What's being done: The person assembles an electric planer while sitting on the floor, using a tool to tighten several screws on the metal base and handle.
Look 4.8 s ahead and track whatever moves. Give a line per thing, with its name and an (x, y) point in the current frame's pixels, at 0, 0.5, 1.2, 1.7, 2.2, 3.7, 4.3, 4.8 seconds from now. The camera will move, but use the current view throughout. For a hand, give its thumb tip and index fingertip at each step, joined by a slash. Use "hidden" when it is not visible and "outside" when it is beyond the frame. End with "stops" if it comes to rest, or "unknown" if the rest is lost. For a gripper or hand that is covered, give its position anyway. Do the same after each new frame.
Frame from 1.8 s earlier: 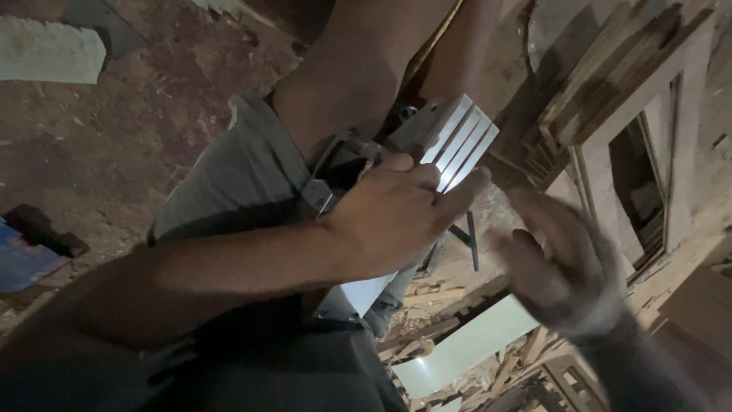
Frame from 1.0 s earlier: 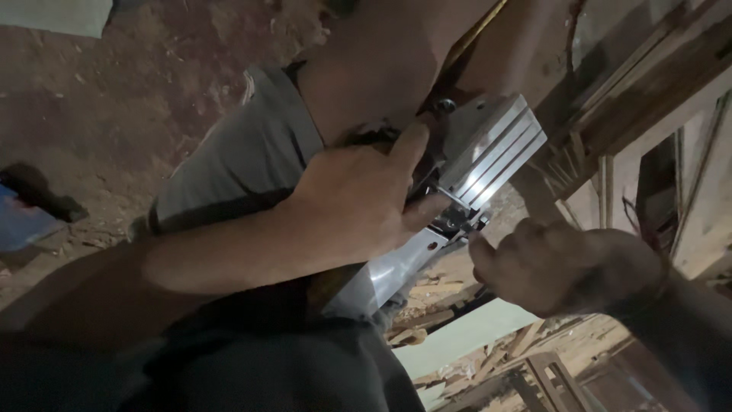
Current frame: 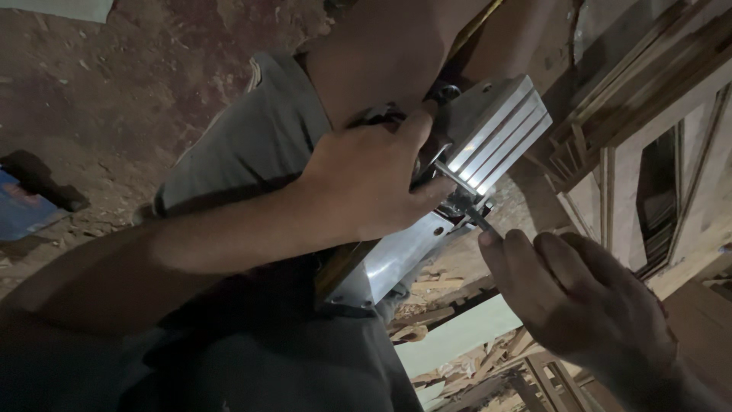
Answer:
electric planer: (446, 195) (446, 193) (445, 191) (445, 188) (445, 190) (471, 205) (471, 196) (446, 190)
T-handle socket wrench: (485, 225) (489, 224) (488, 224) (474, 240) (442, 221) (507, 259) (484, 262) (482, 241)
left hand: (441, 189)/(418, 115) (442, 187)/(422, 108) (443, 187)/(424, 112) (442, 187)/(425, 111) (444, 191)/(422, 109) (480, 217)/(543, 189) (482, 227)/(546, 182) (458, 227)/(522, 168)
right hand: (504, 268)/(493, 242) (510, 232)/(545, 192) (496, 238)/(505, 211) (516, 264)/(528, 226) (421, 264)/(401, 240) (497, 246)/(517, 257) (487, 267)/(506, 249) (477, 249)/(483, 233)

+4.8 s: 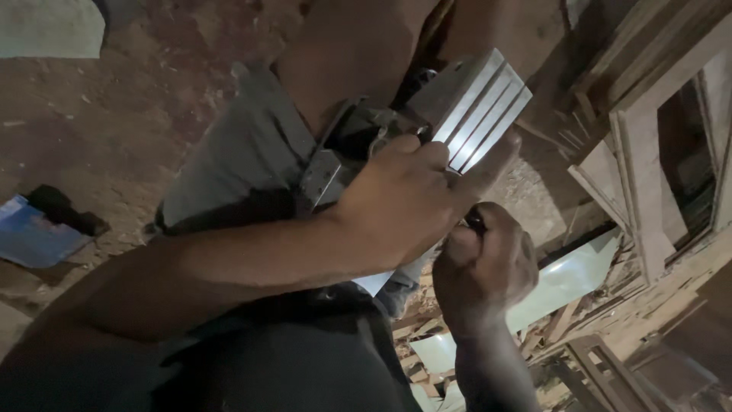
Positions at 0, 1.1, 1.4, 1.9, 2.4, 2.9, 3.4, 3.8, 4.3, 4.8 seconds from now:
electric planer: (432, 172) (427, 171) (418, 183) (419, 174) (426, 171) (408, 186) (405, 181) (402, 182) (406, 182) (407, 179)
T-handle socket wrench: (472, 220) (491, 214) (464, 210) (487, 194) (473, 210) hidden hidden hidden hidden hidden
metal try square: (528, 183) (528, 183) (528, 183) (528, 183) (528, 183) (528, 183) (487, 221) (486, 246) (556, 237) (514, 213)
left hand: (452, 209)/(506, 139) (448, 203)/(488, 141) (416, 159)/(418, 83) (428, 171)/(403, 84) (426, 172)/(395, 126) (387, 178)/(373, 118) (391, 174)/(363, 100) (391, 165)/(351, 96) (391, 170)/(359, 99) (398, 165)/(362, 99)
right hand: (465, 228)/(476, 211) (480, 211)/(491, 195) (475, 224)/(478, 224) (469, 182)/(468, 174) (452, 210)/(454, 220) (513, 209)/(512, 196) (442, 253)/(445, 232) (432, 256)/(444, 248) (480, 301)/(494, 311) (414, 323)/(443, 309)

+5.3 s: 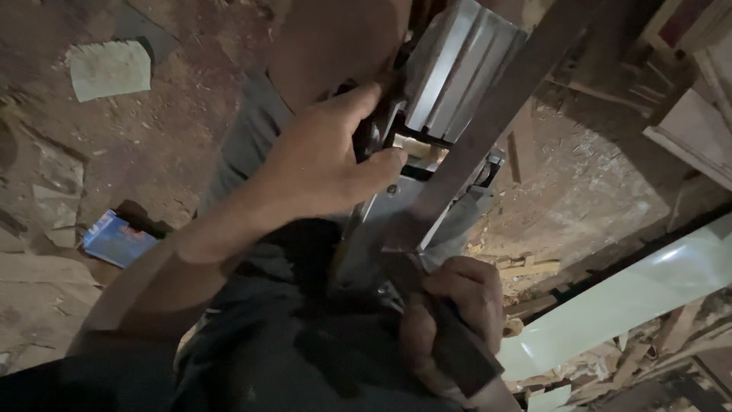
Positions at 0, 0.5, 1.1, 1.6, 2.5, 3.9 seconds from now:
metal try square: (469, 154) (454, 163) (457, 158) (456, 162) (455, 161) hidden
left hand: (391, 159)/(370, 96) (405, 141)/(381, 88) (396, 160)/(373, 73) (374, 167)/(367, 83) (394, 138)/(370, 85) (383, 145)/(362, 100)
right hand: (420, 303)/(438, 285) (423, 286)/(430, 283) (420, 273)/(427, 283) (425, 268)/(430, 283) (421, 271)/(427, 282) (474, 223)/(479, 221)

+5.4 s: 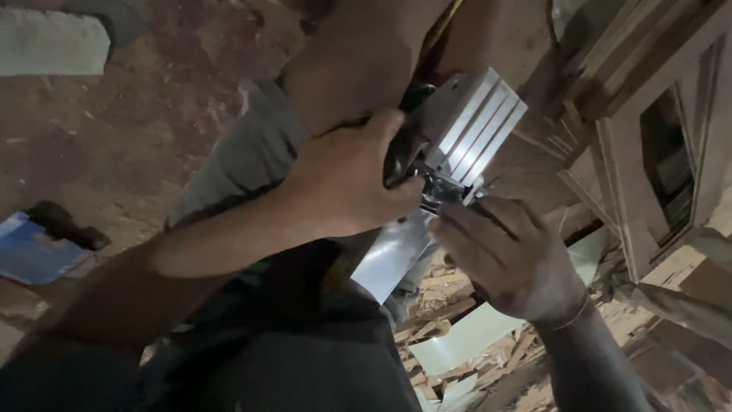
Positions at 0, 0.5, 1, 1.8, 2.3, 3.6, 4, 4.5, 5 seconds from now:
electric planer: (435, 192) (437, 192) (437, 193) (433, 188) (434, 193) (404, 191) (397, 192) (431, 201) (431, 201)
T-handle socket wrench: (463, 208) (464, 211) (466, 215) (456, 209) (472, 205) hidden (542, 121) hidden hidden
slotted silver planer blade: hidden hidden hidden hidden hidden hidden hidden (433, 257) (436, 279)
left hand: (414, 191)/(392, 131) (423, 189)/(401, 125) (422, 189)/(406, 119) (419, 191)/(403, 141) (420, 187)/(400, 119) (393, 184)/(382, 125) (385, 175)/(361, 136) (461, 261)/(455, 222) (449, 287)/(439, 277)
right hand: (440, 247)/(439, 223) (487, 232)/(473, 220) (463, 244)/(473, 244) (450, 224)/(461, 215) (493, 199)/(473, 196) (530, 86)/(528, 106) (535, 108)/(533, 110) (431, 269)/(437, 260) (426, 279)/(424, 272)

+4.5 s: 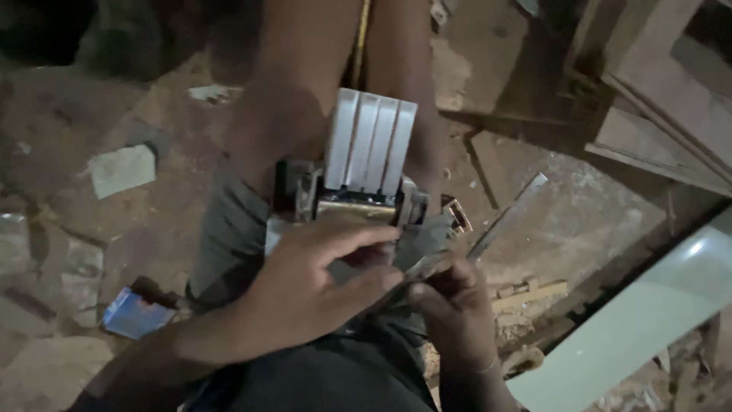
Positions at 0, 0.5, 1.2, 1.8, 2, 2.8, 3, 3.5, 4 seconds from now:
T-handle socket wrench: hidden hidden hidden hidden (424, 321) (425, 310) (423, 309) (466, 254) (506, 203)
slotted silver planer blade: (417, 272) (395, 295) (391, 271) (378, 265) (404, 250) (402, 225) (398, 223) (381, 217) (370, 211)
left hand: (386, 271)/(383, 231) (386, 302)/(382, 293) (338, 278)/(341, 270) (324, 275)/(330, 266) (336, 238)/(331, 212) (338, 206)/(323, 160) (333, 196)/(314, 139) (348, 232)/(342, 215) (349, 223)/(348, 214)
right hand: (416, 286)/(424, 275) (397, 297)/(400, 290) (424, 282)/(416, 269) (412, 277)/(405, 259) (436, 260)/(429, 249) (439, 241)/(430, 237) (439, 238)/(430, 233) (399, 236)/(403, 237) (542, 167)/(539, 183)

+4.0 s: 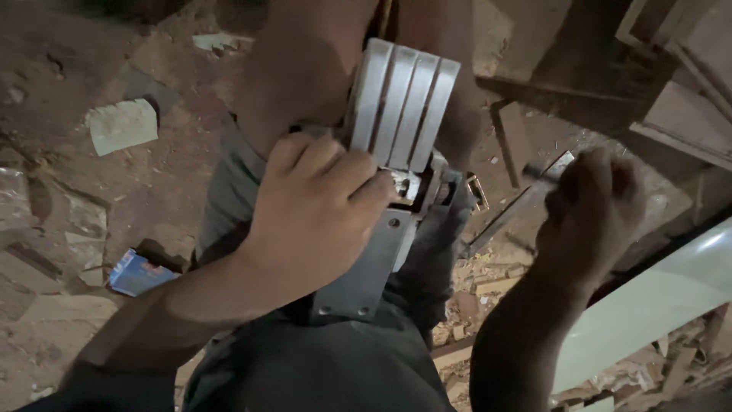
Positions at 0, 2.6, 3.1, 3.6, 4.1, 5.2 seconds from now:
electric planer: (389, 183) hidden hidden (320, 178) stops
T-handle socket wrench: (543, 183) hidden hidden hidden hidden (459, 44)
slotted silver planer blade: (400, 185) hidden hidden hidden (335, 165) (335, 165)
black blade clamp plate: hidden hidden hidden hidden (11, 90) (350, 187)

